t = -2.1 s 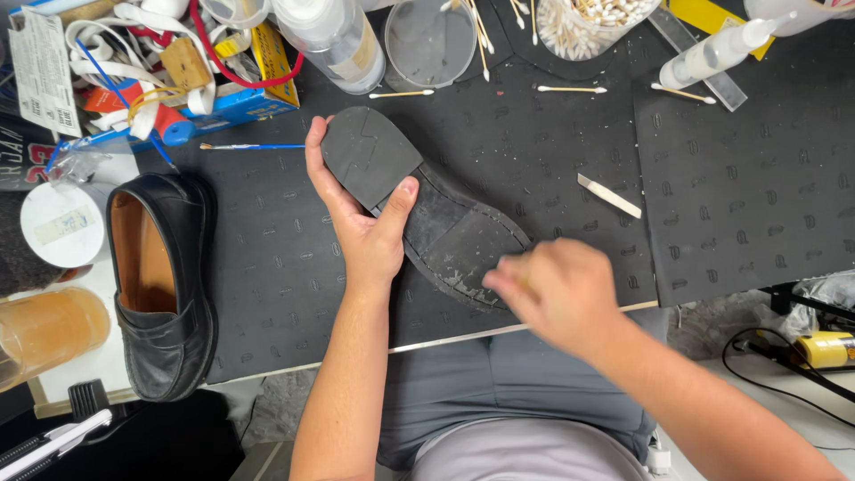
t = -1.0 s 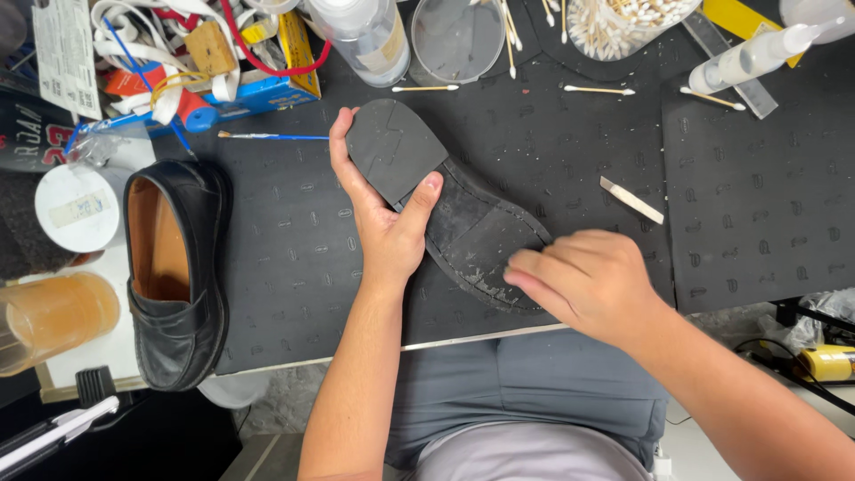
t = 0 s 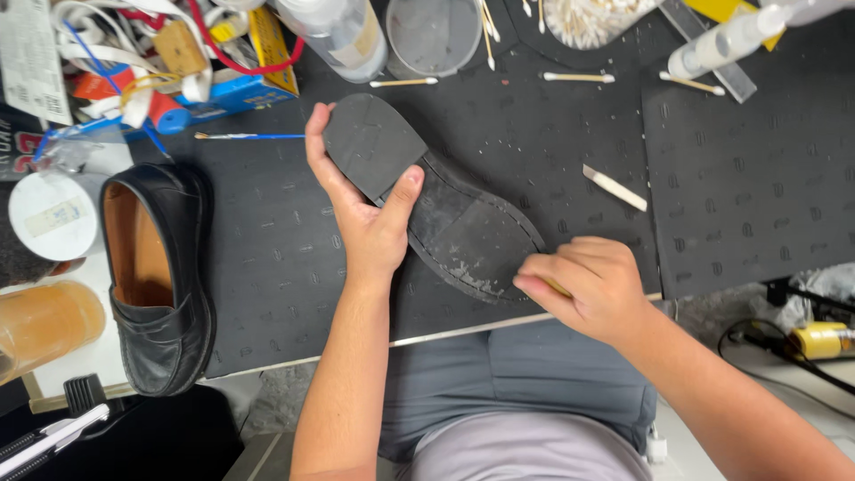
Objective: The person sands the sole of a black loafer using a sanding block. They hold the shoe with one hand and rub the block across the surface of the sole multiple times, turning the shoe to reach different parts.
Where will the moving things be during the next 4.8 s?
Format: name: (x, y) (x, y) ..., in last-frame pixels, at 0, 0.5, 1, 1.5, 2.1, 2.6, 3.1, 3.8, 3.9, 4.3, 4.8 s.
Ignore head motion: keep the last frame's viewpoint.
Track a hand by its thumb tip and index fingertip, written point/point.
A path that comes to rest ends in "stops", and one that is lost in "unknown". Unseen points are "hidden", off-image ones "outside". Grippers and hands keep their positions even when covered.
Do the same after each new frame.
tan sanding block: (550, 283) (554, 288) (562, 294) (568, 283) (546, 263) (534, 263) (564, 283) (549, 265) (542, 265) (541, 267) (601, 233)
left hand: (421, 171)/(323, 117) (423, 172)/(324, 117) (424, 173)/(324, 119) (423, 173)/(323, 119) (422, 173)/(324, 119) (424, 175)/(326, 121) (423, 175)/(323, 119) (413, 176)/(305, 127) (410, 176)/(301, 129) (487, 252)/(466, 189) (422, 279)/(476, 194)
right hand: (512, 277)/(526, 268) (515, 277)/(532, 271) (521, 281)/(537, 275) (536, 257)/(550, 261) (506, 254)/(524, 252) (496, 253)/(516, 252) (537, 263)/(548, 260) (546, 247)/(554, 238) (564, 265)/(573, 249) (558, 273)/(548, 247) (597, 259)/(607, 211)

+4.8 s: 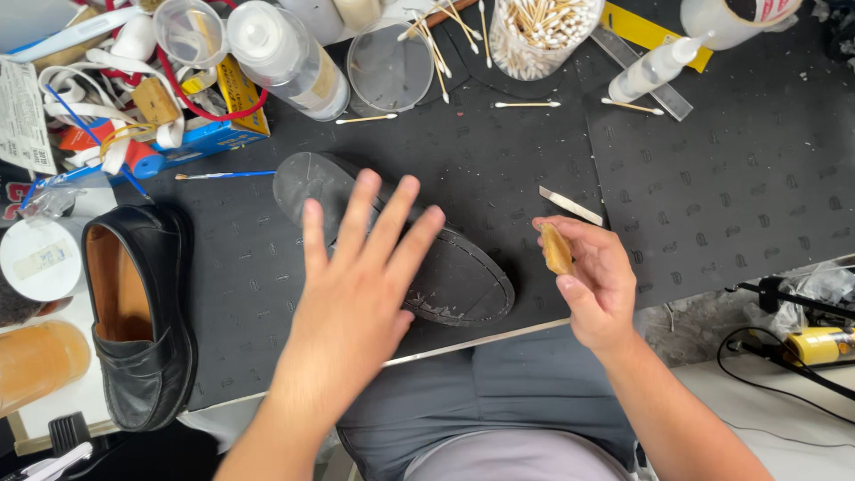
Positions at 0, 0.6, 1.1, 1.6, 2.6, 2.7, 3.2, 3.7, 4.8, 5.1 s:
black leather loafer: (394, 240) (356, 275) (363, 280) (363, 280) (363, 280) (363, 280) (363, 280) (364, 272) (372, 263) (374, 264)
tan sanding block: (556, 250) (567, 228) (472, 248) (480, 257) (480, 264) (472, 257) (468, 244) (452, 210) (452, 217) (461, 199)
left hand: (392, 301)/(432, 221) (411, 299)/(337, 208) (444, 250)/(436, 235) (456, 261)/(457, 244) (442, 254)/(441, 249) (426, 243)/(425, 241) (403, 200)/(378, 151) (409, 303)/(330, 221) (414, 290)/(335, 217) (416, 287)/(337, 217)
right hand: (556, 274)/(559, 230) (606, 234)/(566, 210) (507, 246)/(473, 229) (509, 262)/(483, 244) (511, 269)/(483, 248) (502, 275)/(480, 243) (488, 270)/(477, 235) (449, 241)/(447, 209) (446, 249)/(436, 228) (453, 230)/(449, 204)

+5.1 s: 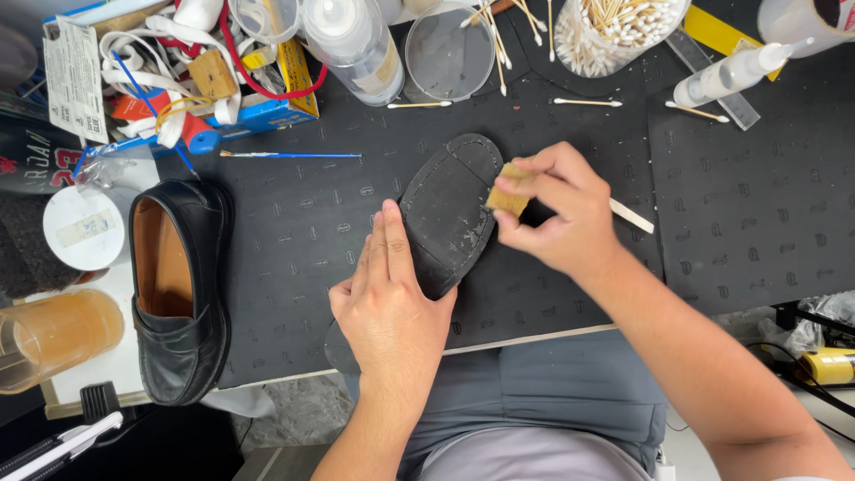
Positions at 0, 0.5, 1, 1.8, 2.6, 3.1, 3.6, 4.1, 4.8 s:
tan sanding block: (510, 191) (477, 259) (496, 203) (507, 189) (469, 243) (466, 245) (487, 256) (488, 256) (461, 243)
right hand: (496, 223)/(498, 195) (481, 262)/(481, 238) (485, 230)/(488, 204) (487, 221)/(491, 199) (469, 259)/(470, 233) (473, 262)/(458, 251) (483, 276)/(473, 260) (477, 261)/(465, 230) (455, 236)/(444, 225)

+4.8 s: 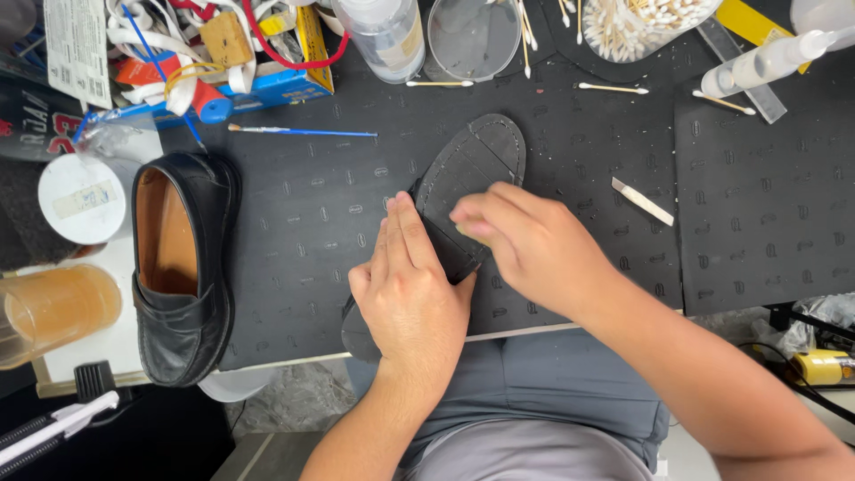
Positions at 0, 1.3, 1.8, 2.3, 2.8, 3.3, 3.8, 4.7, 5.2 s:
black leather loafer: (433, 238) (432, 229) (435, 235) (435, 235) (434, 239) (428, 236) (432, 223) (432, 215) (432, 212)
tan sanding block: (478, 232) hidden (478, 238) (483, 240) (537, 238) (543, 183) (554, 184) (531, 190) (547, 168)
left hand: (472, 272)/(399, 196) (474, 272)/(400, 194) (474, 273)/(402, 196) (474, 271)/(401, 191) (470, 264)/(398, 190) (472, 257)/(397, 191) (473, 263)/(417, 154) (487, 246)/(417, 132) (469, 248)/(415, 127)
right hand: (473, 225)/(462, 213) (488, 247)/(480, 239) (467, 224)/(462, 215) (475, 225)/(468, 216) (529, 237)/(524, 217) (531, 209)/(532, 180) (533, 208)/(545, 184) (518, 207)/(527, 183) (512, 200)/(525, 187)

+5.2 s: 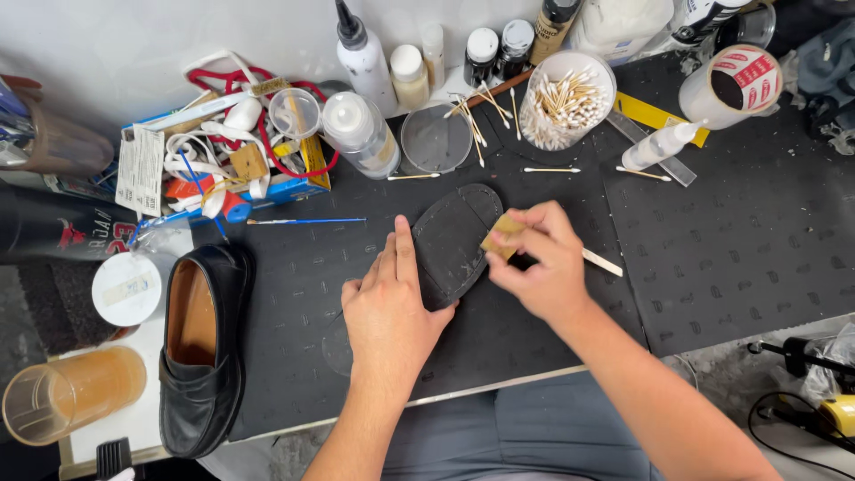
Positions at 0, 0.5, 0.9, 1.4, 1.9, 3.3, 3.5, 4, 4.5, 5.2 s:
tan sanding block: (504, 238) (479, 273) (479, 279) (503, 241) (480, 255) (501, 241) (502, 231) (483, 285) (474, 293) (483, 279)
right hand: (481, 266)/(488, 254) (477, 277)/(482, 262) (476, 286)/(484, 272) (487, 264)/(494, 250) (477, 277)/(485, 265) (486, 267)/(495, 252) (496, 242)/(503, 229) (482, 295)/(485, 276) (472, 308)/(479, 289) (477, 294)/(491, 277)

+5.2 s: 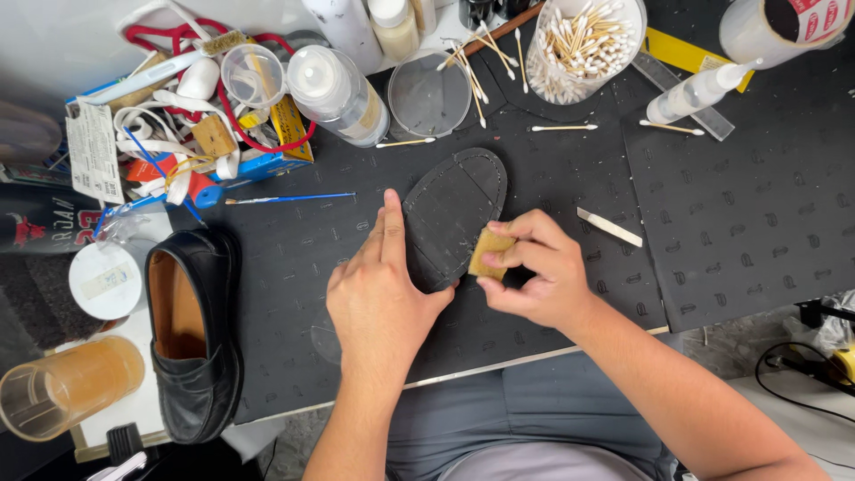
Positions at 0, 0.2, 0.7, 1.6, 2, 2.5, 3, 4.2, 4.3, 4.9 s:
black leather loafer: (409, 255) (414, 257) (413, 253) (427, 266) (427, 266) (427, 266) (427, 266) (448, 276) (441, 278) (421, 262)
tan sanding block: (492, 254) (507, 215) (536, 207) (528, 241) (534, 233) (529, 233) (531, 232) (525, 207) (522, 206) (507, 204)
left hand: (452, 289)/(385, 190) (454, 289)/(386, 193) (453, 284)/(385, 188) (509, 244)/(479, 250) (508, 243)/(487, 243) (483, 234)/(467, 242) (508, 241)/(503, 238) (476, 279)/(468, 241) (492, 319)/(474, 263) (443, 304)/(415, 218)
right hand: (484, 270)/(501, 253) (494, 235)/(508, 219) (565, 207)/(541, 194) (535, 251)/(537, 230) (546, 242)/(550, 221) (545, 239)/(549, 218) (537, 237)/(541, 216) (534, 206)/(535, 192) (528, 208)/(533, 192) (501, 227)/(509, 190)

